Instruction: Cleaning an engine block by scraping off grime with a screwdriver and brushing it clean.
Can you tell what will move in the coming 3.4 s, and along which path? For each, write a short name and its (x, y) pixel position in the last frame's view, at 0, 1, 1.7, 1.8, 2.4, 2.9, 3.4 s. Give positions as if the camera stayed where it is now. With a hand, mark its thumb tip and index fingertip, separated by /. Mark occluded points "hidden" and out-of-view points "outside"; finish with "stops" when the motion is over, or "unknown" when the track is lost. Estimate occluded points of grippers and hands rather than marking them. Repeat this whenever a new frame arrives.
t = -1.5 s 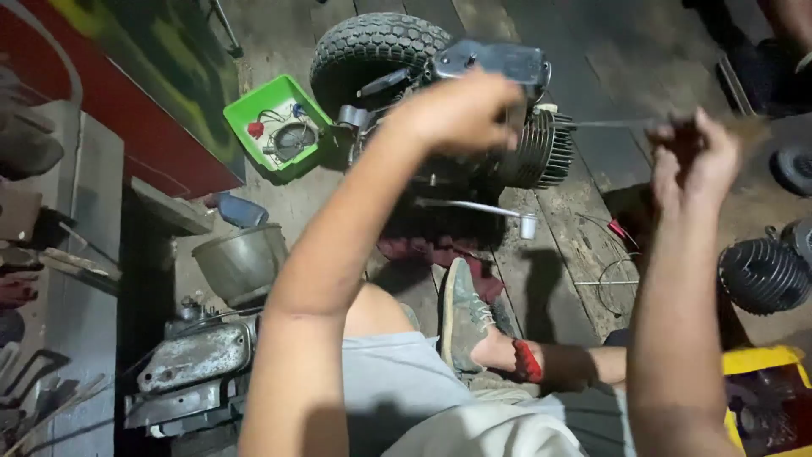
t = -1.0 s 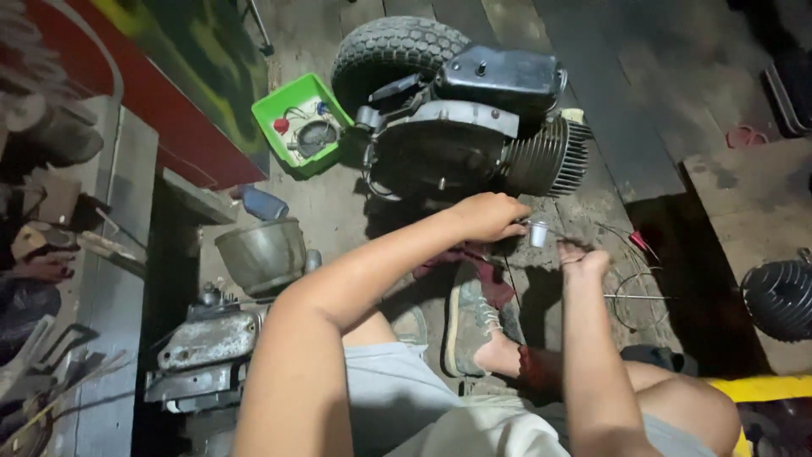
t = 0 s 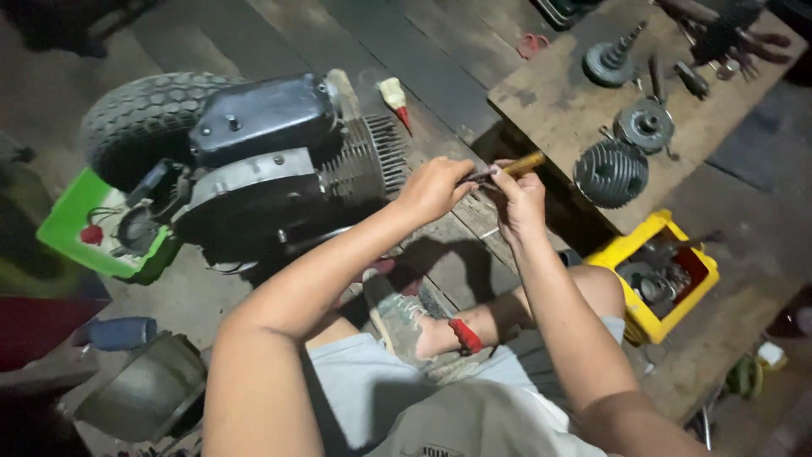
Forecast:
wire brush with red handle: (466, 335) hidden (509, 124) (499, 114) (468, 132) (372, 178) (351, 156)
screwdriver with amber handle: (507, 170) (485, 179) (494, 81) (481, 70) (405, 214) (414, 267) (422, 269)
short silver metal tool: (473, 176) (472, 187) (484, 104) (472, 95) (387, 215) hidden hidden
left hand: (469, 185)/(466, 180) (466, 199)/(459, 199) (488, 118)/(492, 116) (475, 112)/(483, 104) (382, 228)/(384, 225) (394, 269)/(397, 262) (416, 261)/(414, 252)
right hand: (493, 167)/(500, 163) (448, 262)/(453, 264) (522, 120)/(518, 102) (518, 126)/(513, 93) (498, 105)/(490, 107) (379, 159)/(384, 145) (369, 173)/(378, 156)

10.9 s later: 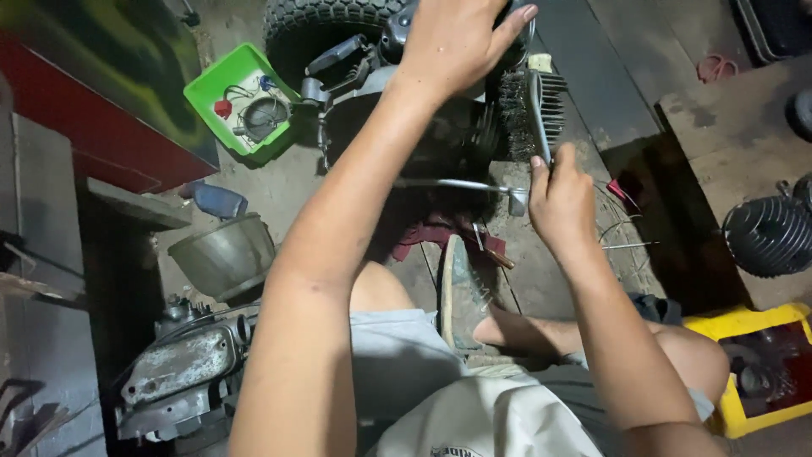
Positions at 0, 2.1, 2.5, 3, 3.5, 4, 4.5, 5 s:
wire brush with red handle: (538, 142) (516, 150) (521, 142) (541, 138) (533, 154) (532, 125) (522, 131) (515, 134)
right hand: (538, 165)/(548, 166) (516, 174)/(526, 179) (517, 170)/(532, 173) (537, 170)/(551, 175) (517, 203)/(545, 174) (521, 183)/(545, 122) (505, 184)/(529, 133) (503, 192)/(524, 142)

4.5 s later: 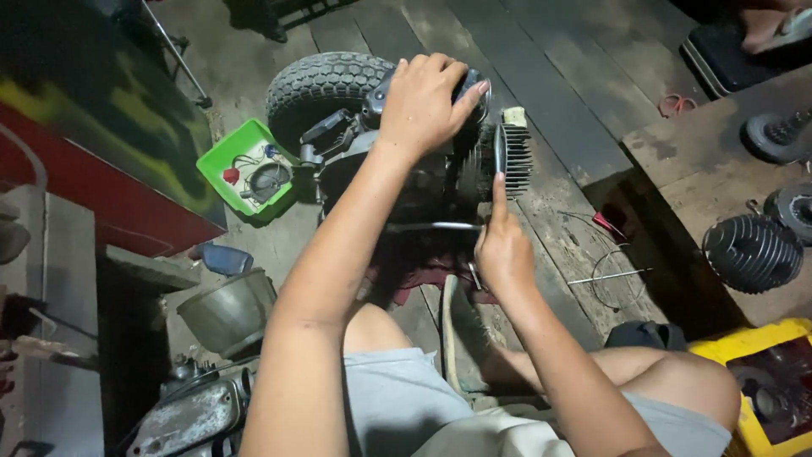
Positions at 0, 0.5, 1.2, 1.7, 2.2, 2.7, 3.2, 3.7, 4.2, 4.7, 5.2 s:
wire brush with red handle: (499, 178) (493, 181) (497, 176) (496, 170) (496, 172) (498, 178) (494, 188) (491, 199) (497, 184) (498, 176) (500, 160)
right hand: (491, 225)/(505, 179) (490, 233)/(502, 187) (492, 227)/(507, 180) (490, 219)/(507, 170) (487, 222)/(505, 177) (487, 225)/(506, 184) (482, 233)/(503, 198) (480, 242)/(501, 207) (484, 226)/(505, 193) (484, 218)/(505, 183) (485, 202)/(506, 163)

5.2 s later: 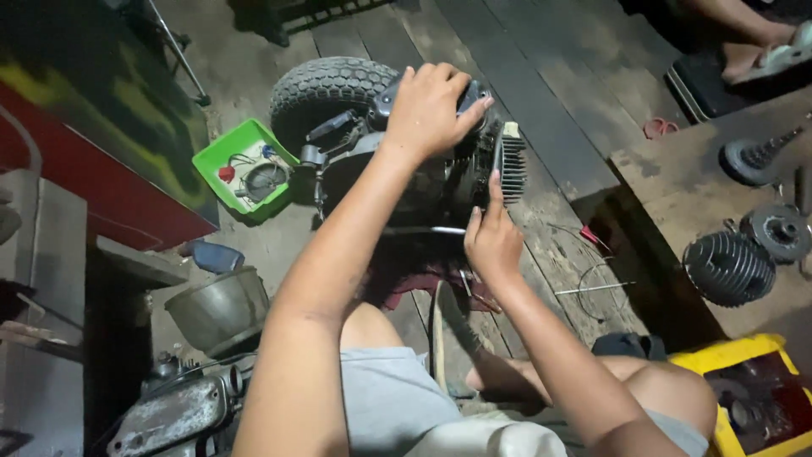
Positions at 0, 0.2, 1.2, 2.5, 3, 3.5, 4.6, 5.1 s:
wire brush with red handle: (495, 175) (481, 212) (484, 209) (485, 205) (482, 213) (485, 207) (490, 194) (485, 198)
right hand: (479, 214)/(500, 178) (469, 248)/(487, 218) (470, 244)/(491, 215) (472, 242)/(491, 215) (470, 248)/(487, 221) (471, 241)/(491, 215) (479, 229)/(502, 198) (473, 234)/(495, 205)

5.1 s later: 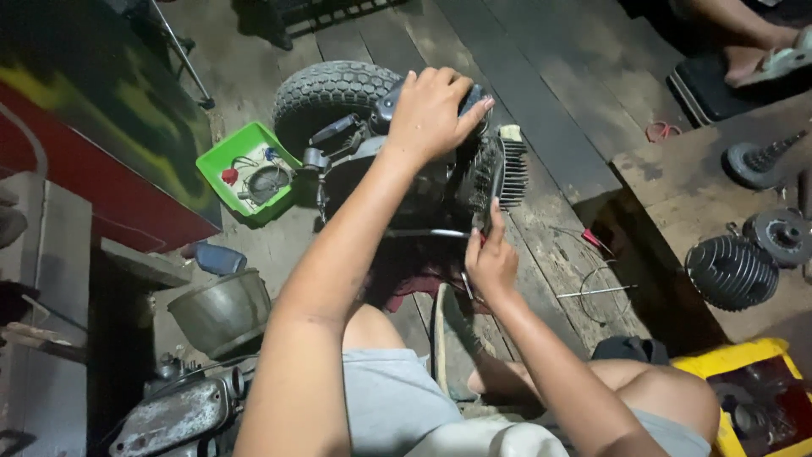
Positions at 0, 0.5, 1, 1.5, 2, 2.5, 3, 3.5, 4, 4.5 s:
right hand: (480, 233)/(503, 204) (484, 243)/(501, 210) (481, 246)/(496, 214) (480, 247)/(496, 216) (478, 247)/(493, 215) (480, 240)/(494, 205) (491, 225)/(508, 186) (493, 223)/(509, 183) (490, 232)/(505, 188) (488, 236)/(504, 190)

